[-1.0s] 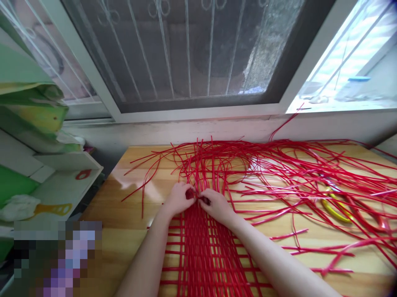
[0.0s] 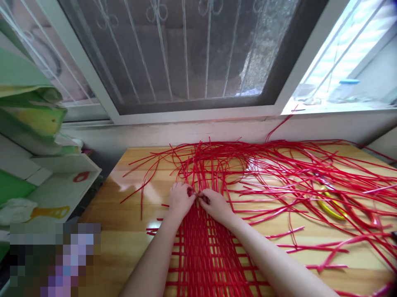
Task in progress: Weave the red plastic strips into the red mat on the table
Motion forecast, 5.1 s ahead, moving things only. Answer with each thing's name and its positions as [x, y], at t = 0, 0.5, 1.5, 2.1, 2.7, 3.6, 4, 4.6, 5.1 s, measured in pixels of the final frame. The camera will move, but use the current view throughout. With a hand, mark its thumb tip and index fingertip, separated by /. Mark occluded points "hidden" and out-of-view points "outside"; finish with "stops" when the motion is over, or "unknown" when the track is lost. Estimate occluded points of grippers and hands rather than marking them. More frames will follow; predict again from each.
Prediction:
red plastic weaving strip: [200, 196] [200, 197] [198, 196] [192, 203] [192, 197] [197, 195] [197, 195] [197, 198] [197, 198]
left hand: [195, 193]/[192, 190] [197, 199]/[197, 196] [191, 187]/[191, 187] [181, 209]/[184, 205] [184, 200]/[184, 196] [193, 192]/[189, 193] [194, 193]/[192, 194] [191, 204]/[189, 201] [189, 203]/[185, 200]
right hand: [202, 200]/[200, 201] [201, 198]/[199, 199] [203, 200]/[202, 200] [195, 206]/[192, 204] [201, 211]/[191, 196] [196, 198]/[196, 202] [196, 196]/[197, 202] [198, 199]/[200, 203] [200, 200]/[201, 203]

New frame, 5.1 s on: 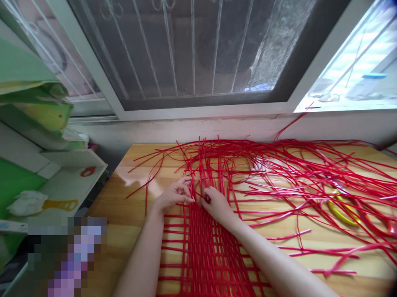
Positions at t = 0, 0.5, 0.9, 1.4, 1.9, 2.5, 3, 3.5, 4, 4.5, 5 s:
red plastic weaving strip: [202, 197] [201, 194] [201, 196] [202, 192] [202, 192] [200, 194] [199, 195] [198, 199] [194, 201] [193, 197] [194, 193]
left hand: [194, 202]/[190, 199] [198, 193]/[194, 193] [199, 194]/[196, 190] [192, 193]/[194, 192] [190, 193]/[192, 191] [193, 189]/[190, 185] [195, 201]/[196, 198] [192, 197]/[194, 196] [185, 202]/[188, 200] [185, 183]/[188, 192] [193, 188]/[192, 190]
right hand: [204, 199]/[206, 202] [204, 203]/[200, 197] [197, 200]/[197, 202] [200, 196]/[199, 196] [200, 197]/[200, 199] [200, 197]/[199, 200] [199, 196]/[198, 198] [198, 203]/[200, 205] [201, 205]/[196, 198] [192, 201]/[192, 203] [194, 196]/[193, 200]

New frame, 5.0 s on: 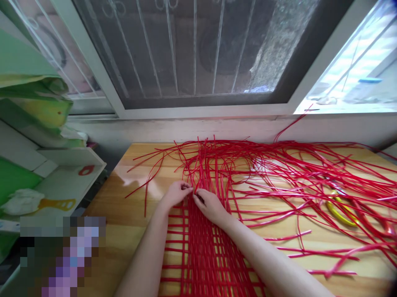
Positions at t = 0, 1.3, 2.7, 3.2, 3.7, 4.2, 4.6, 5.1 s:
red woven plastic mat: [208, 246] [207, 246] [207, 245] [209, 247] [214, 261] [215, 272] [215, 273] [213, 269]
red plastic weaving strip: [194, 193] [187, 199] [190, 197] [189, 199] [207, 201] [208, 211] stops
left hand: [194, 188]/[193, 190] [178, 198]/[178, 192] [189, 200]/[187, 196] [178, 202]/[177, 203] [178, 200]/[181, 188] [196, 219]/[192, 209] [202, 225]/[195, 211] [202, 223]/[196, 213]
right hand: [195, 196]/[194, 200] [188, 204]/[186, 200] [189, 197]/[189, 201] [187, 203]/[188, 200] [230, 207]/[226, 205] [228, 226]/[221, 211] stops

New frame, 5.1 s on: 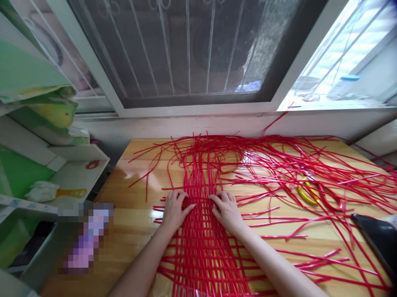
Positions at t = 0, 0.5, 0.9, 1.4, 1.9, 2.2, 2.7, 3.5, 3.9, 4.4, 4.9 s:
left hand: [194, 204]/[189, 197] [202, 195]/[195, 184] [203, 195]/[197, 187] [202, 196]/[198, 190] [173, 184]/[170, 189] [182, 189]/[178, 191] [186, 187]/[183, 193] [182, 188]/[183, 190] [184, 189]/[183, 191] [184, 189]/[184, 190] [185, 191]/[185, 189]
right hand: [216, 205]/[210, 197] [215, 191]/[214, 182] [216, 192]/[214, 188] [212, 197]/[208, 189] [208, 199]/[205, 191] [207, 199]/[204, 192] [207, 199]/[204, 192] [185, 241]/[183, 237] [179, 277]/[176, 265] [187, 249]/[182, 236] [241, 223]/[230, 215]

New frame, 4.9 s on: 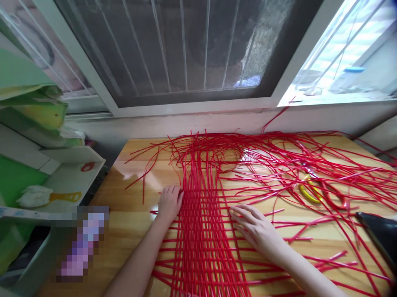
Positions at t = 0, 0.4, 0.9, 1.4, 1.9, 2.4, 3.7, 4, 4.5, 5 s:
left hand: [182, 193]/[183, 190] [194, 202]/[185, 191] [194, 202]/[189, 186] [199, 203]/[187, 188] [198, 203]/[192, 187] [206, 206]/[194, 187] [209, 207]/[196, 187] unknown
right hand: [241, 225]/[230, 216] [234, 231]/[223, 216] [235, 238]/[223, 218] [218, 245]/[209, 220] [212, 247]/[203, 222] [211, 236]/[210, 211] [209, 263]/[207, 233] [211, 263]/[208, 235] [211, 263]/[207, 235] [213, 255]/[210, 230]

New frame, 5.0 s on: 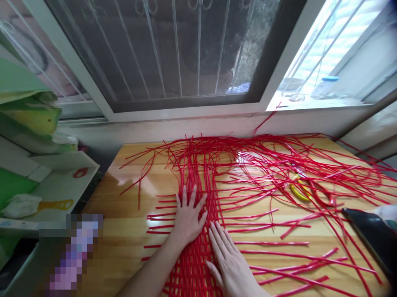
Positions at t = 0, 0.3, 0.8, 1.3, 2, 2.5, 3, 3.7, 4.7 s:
left hand: [207, 212]/[208, 195] [210, 214]/[212, 199] [207, 213]/[209, 196] [208, 214]/[209, 196] [212, 218]/[214, 200] [212, 219]/[216, 204] [216, 210]/[218, 195] [220, 210]/[223, 195] [219, 213]/[218, 190]
right hand: [210, 257]/[207, 232] [211, 258]/[208, 232] [210, 259]/[207, 232] [211, 259]/[209, 232] [211, 258]/[208, 232] [211, 259]/[205, 234] [210, 260]/[203, 236] [211, 258]/[205, 234] [211, 263]/[195, 250]

